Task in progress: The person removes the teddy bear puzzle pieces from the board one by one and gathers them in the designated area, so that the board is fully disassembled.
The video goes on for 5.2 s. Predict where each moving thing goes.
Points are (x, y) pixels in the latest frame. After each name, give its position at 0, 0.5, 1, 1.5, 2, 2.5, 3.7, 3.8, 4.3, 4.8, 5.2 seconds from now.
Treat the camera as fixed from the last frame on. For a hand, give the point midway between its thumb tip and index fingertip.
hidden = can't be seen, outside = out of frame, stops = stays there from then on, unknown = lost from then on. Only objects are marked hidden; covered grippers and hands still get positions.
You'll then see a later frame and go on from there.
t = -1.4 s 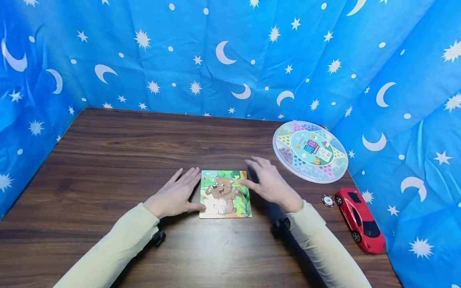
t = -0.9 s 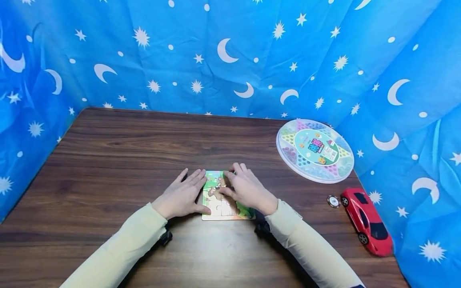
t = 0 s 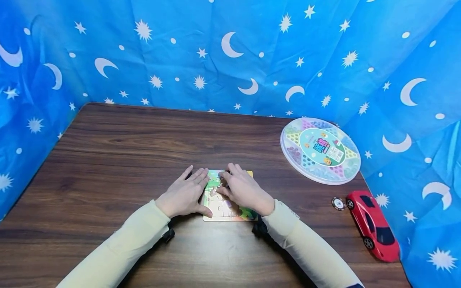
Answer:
green and light blue corner puzzle piece: (215, 178) (214, 178) (214, 178) (214, 178) (214, 178) (215, 178) (225, 171) (237, 166) (272, 174) (266, 181) (265, 182)
right hand: (221, 183) (218, 183) (218, 182) (219, 182) (219, 181) (220, 180) (231, 169) (242, 165) (277, 169) (271, 176) (270, 178)

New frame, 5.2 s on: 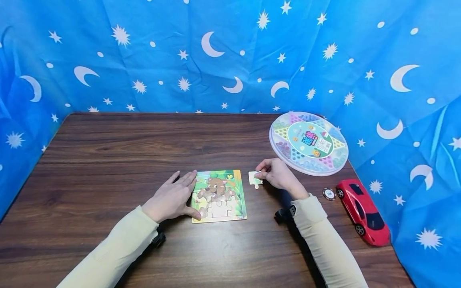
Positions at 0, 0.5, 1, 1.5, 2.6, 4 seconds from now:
right hand: (260, 174) (259, 174) (259, 174) (259, 174) (224, 180) (225, 180)

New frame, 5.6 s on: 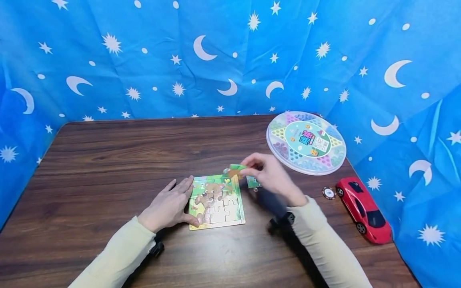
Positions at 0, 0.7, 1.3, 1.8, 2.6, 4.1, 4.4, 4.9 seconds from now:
green and brown bear-head puzzle piece: (236, 172) (272, 179) stops
right hand: (244, 171) (279, 174) (278, 175) (277, 175) (276, 176) (230, 188) stops

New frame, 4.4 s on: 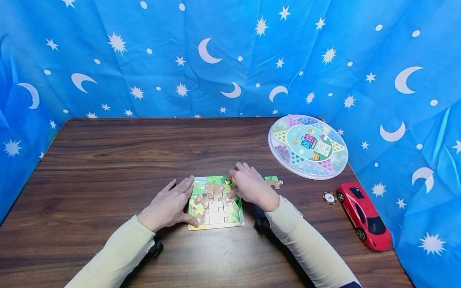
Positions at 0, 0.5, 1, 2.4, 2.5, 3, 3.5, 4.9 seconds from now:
green corner puzzle piece with yellow butterfly: (228, 183) (229, 183) (229, 181) (290, 180) stops
right hand: (231, 188) (231, 187) (231, 186) (297, 176) (297, 176) (297, 178) (296, 178) (206, 200)

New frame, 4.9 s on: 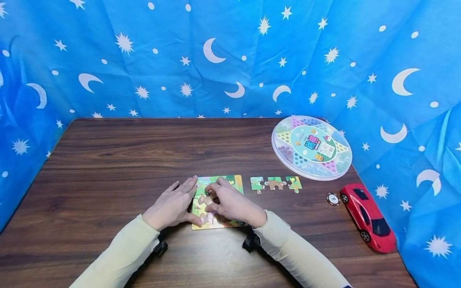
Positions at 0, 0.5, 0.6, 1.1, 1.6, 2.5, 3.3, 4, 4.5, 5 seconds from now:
bear-paw edge puzzle piece: (203, 202) (203, 202) (203, 201) (203, 201) (203, 201) (261, 198) (261, 204) stops
right hand: (209, 199) (209, 201) (209, 201) (209, 201) (209, 201) (269, 194) (269, 201) stops

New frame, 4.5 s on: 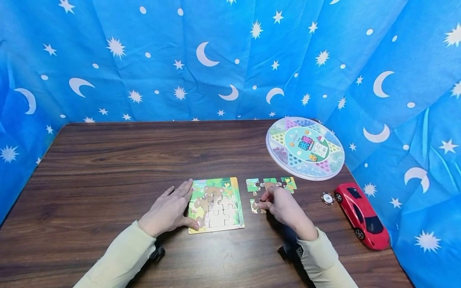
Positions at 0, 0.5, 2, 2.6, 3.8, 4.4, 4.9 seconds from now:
brown bear-face center puzzle piece: (214, 203) (214, 203) (214, 203) (214, 202) (282, 201) (279, 203) (278, 204)
right hand: (264, 203) (263, 204) (216, 203) (216, 203) (283, 190) (284, 196) (282, 197)

